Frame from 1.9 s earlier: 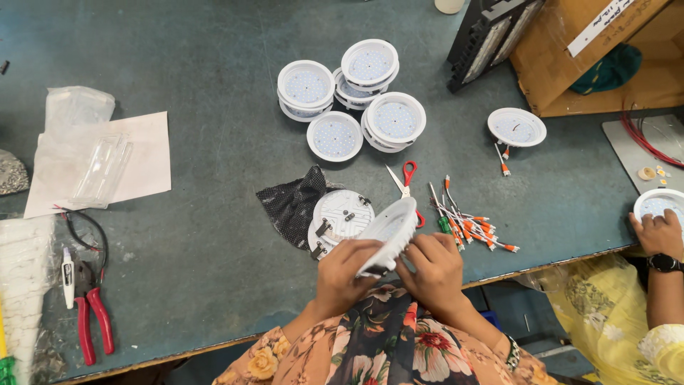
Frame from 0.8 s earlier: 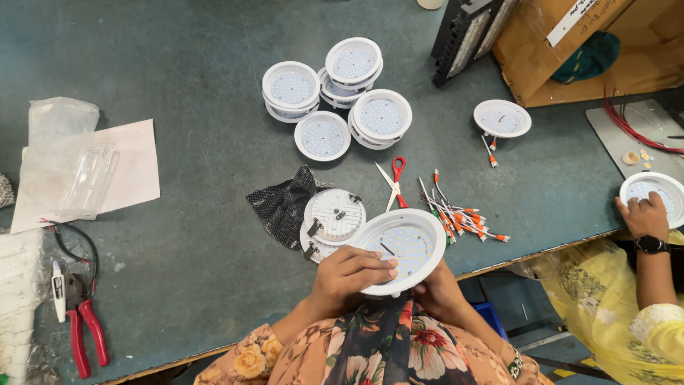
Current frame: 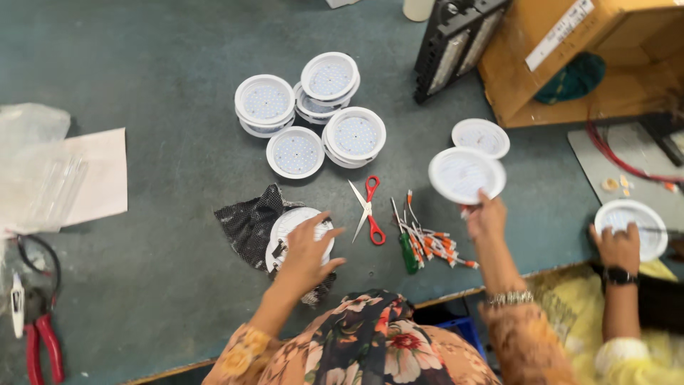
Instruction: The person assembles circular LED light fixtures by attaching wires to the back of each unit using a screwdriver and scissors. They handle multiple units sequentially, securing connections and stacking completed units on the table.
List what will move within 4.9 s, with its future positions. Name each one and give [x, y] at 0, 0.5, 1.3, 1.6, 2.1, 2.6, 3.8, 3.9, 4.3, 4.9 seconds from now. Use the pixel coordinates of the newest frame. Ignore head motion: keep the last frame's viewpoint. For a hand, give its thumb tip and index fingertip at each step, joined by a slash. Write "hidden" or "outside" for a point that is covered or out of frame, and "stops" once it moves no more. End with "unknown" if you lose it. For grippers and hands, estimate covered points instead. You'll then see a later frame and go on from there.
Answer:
round white LED light fixture: [467, 175] [476, 136] stops
round white LED light fixture: [299, 233] [299, 233] [295, 246] [304, 240] [314, 253] [313, 265] [320, 277] stops
short wire with orange connector: [467, 214] [487, 162] stops
short wire with orange connector: hidden hidden hidden hidden [437, 197] [354, 283] [362, 284] [363, 283] [369, 291] [368, 296]
left hand: [341, 265]/[340, 232] [308, 288]/[292, 266] [292, 252]/[271, 236] [302, 238]/[275, 223] [304, 256]/[304, 242] [305, 286]/[303, 256] [321, 301]/[319, 278] [323, 302]/[319, 281] [331, 307]/[325, 284] [329, 307]/[323, 286]
right hand: [481, 191]/[481, 183] [496, 140]/[503, 143] [438, 238]/[442, 231] [428, 226]/[428, 218] [434, 198]/[436, 196] [350, 283]/[353, 282] [356, 285]/[357, 284] [357, 285]/[359, 284] [358, 283]/[364, 283] [355, 289]/[359, 286]

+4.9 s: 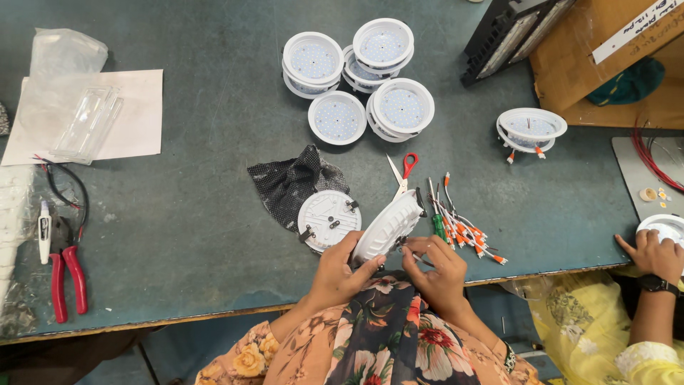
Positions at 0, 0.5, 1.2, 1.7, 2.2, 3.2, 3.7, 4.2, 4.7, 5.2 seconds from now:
round white LED light fixture: [387, 228] [386, 229] [394, 230] [397, 234] [405, 240] [403, 243] [401, 237] [403, 242] [410, 235] [462, 213]
short wire with orange connector: [419, 257] [418, 257] [413, 256] [417, 260] hidden hidden hidden hidden hidden [456, 248]
left hand: [380, 260]/[374, 241] [380, 260]/[372, 241] [384, 266]/[379, 242] [381, 274]/[388, 246] [386, 276]/[390, 267] [387, 282]/[389, 273] [384, 277]/[387, 264] [387, 285]/[388, 270] [382, 268]/[394, 259] [342, 244]/[339, 212]
right hand: [406, 249]/[411, 246] [405, 249]/[410, 247] [402, 248]/[409, 246] [407, 255]/[417, 255] [414, 265]/[420, 250] [415, 260]/[419, 244] [418, 267]/[417, 255] [418, 264]/[421, 258] [433, 252]/[422, 252] [480, 234]/[470, 223]

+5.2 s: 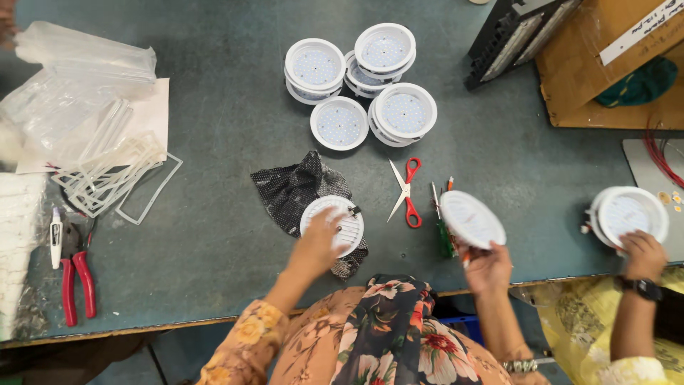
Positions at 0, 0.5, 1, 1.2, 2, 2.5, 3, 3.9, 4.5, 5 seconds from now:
round white LED light fixture: [471, 220] [528, 162] stops
round white LED light fixture: [331, 226] [331, 228] [339, 227] [341, 228] [366, 225] [372, 231] [375, 233] [378, 233] [389, 234] [393, 235]
short wire with orange connector: [465, 257] [491, 223] [516, 190] stops
short wire with orange connector: hidden hidden hidden hidden [442, 222] [403, 256] stops
left hand: [348, 250]/[345, 218] [318, 235]/[302, 216] [325, 220]/[318, 217] [330, 226]/[324, 220] [351, 230]/[345, 220] [362, 241]/[354, 231] [366, 247]/[357, 235] [373, 251]/[364, 237] [375, 260]/[365, 242] [377, 262]/[368, 242]
right hand: [491, 243]/[481, 230] [483, 181]/[495, 178] [376, 240]/[372, 232] [433, 222]/[432, 220] [439, 230]/[436, 228] [397, 254]/[399, 253] stops

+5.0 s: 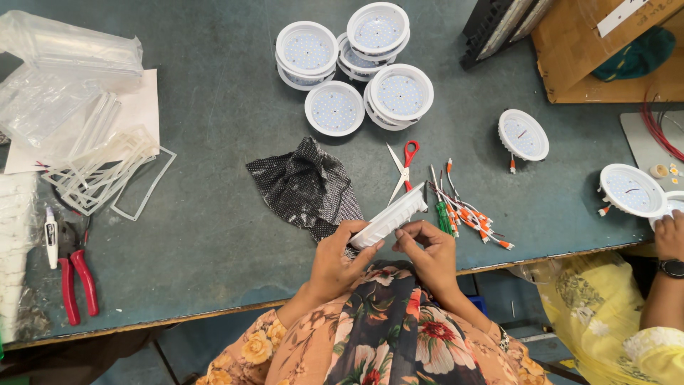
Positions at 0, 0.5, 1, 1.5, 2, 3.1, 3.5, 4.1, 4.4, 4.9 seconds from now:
round white LED light fixture: [389, 217] [392, 216] [392, 217] [407, 230] [402, 215] [412, 235] [413, 235] [415, 235] [414, 227] [405, 213]
short wire with orange connector: [404, 234] [403, 234] hidden hidden hidden hidden [434, 296] [430, 272] [428, 259] [425, 235]
left hand: [376, 245]/[366, 226] [376, 246]/[368, 228] [379, 256]/[382, 236] [391, 268]/[384, 262] [381, 248]/[373, 231] [390, 272]/[389, 267] [389, 272]/[389, 267] [388, 272]/[391, 268] [389, 265]/[387, 259] [378, 242]/[373, 225]
right hand: [400, 235]/[399, 238] [402, 231]/[400, 236] [406, 233]/[398, 224] [414, 245]/[414, 221] [406, 230]/[405, 234] [422, 250]/[421, 233] [426, 250]/[421, 236] [423, 241]/[421, 220] [415, 244]/[415, 224] [409, 233]/[412, 233]

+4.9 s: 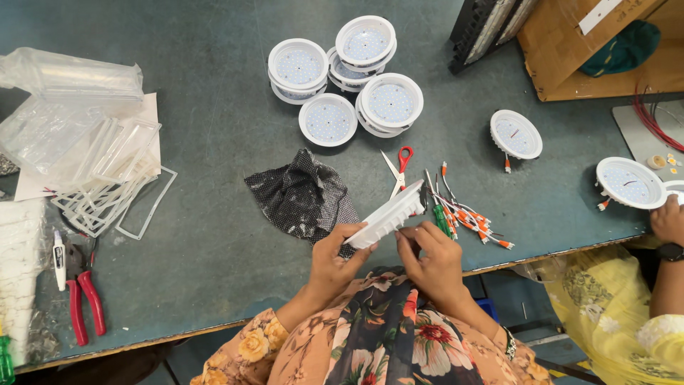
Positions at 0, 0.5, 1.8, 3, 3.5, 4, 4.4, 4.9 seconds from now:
round white LED light fixture: [387, 216] [388, 221] [542, 142] [526, 128] stops
round white LED light fixture: [392, 101] [392, 101] [398, 93] [312, 225] [324, 214] [324, 216] [328, 218] [316, 215]
red-handled scissors: [401, 176] [401, 176] [401, 176] [404, 189] [369, 219] [366, 220] [360, 220] [398, 210]
short wire with orange connector: [409, 237] hidden [536, 173] [530, 157] stops
left hand: [371, 249]/[366, 232] [373, 256]/[377, 237] [385, 147]/[392, 116] [288, 221]/[292, 217] [324, 214]/[315, 210] [325, 218]/[318, 211] [330, 225]/[322, 220] [310, 215]/[297, 209]
right hand: [401, 239]/[404, 239] [405, 240]/[402, 236] [554, 155]/[554, 153] [398, 187]/[403, 189] [372, 227]/[380, 227] [368, 230]/[379, 230] [362, 231]/[374, 231] [397, 217]/[410, 217]

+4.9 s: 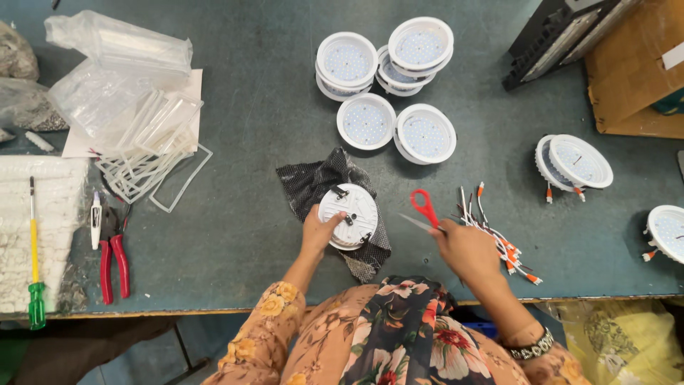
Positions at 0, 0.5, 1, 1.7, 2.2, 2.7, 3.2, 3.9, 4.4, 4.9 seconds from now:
round white LED light fixture: [425, 133] [433, 129] [426, 171] [385, 232] [383, 235] [383, 236] [382, 237] [381, 237] [388, 234] [390, 234]
round white LED light fixture: [421, 141] [430, 136] [426, 182] [418, 178] stops
red-handled scissors: [435, 226] [553, 239] [510, 251] [433, 241] [430, 245] [426, 246] [418, 238] [414, 236] [427, 243] [422, 241]
left hand: [342, 214]/[330, 204] [422, 159]/[428, 149] [431, 191]/[431, 182] [385, 229]/[374, 221] [384, 233]/[368, 221] [382, 233]/[368, 222] [380, 233]/[366, 223] [380, 232]/[366, 223] [388, 234]/[372, 223] [389, 237]/[373, 224]
right hand: [432, 233]/[444, 234] [556, 231]/[546, 231] [503, 248]/[496, 255] [430, 250]/[444, 254] [429, 252]/[441, 258] [424, 252]/[438, 257] [416, 245]/[427, 251] [418, 244]/[422, 247] [422, 248]/[435, 254] [418, 247]/[432, 254]

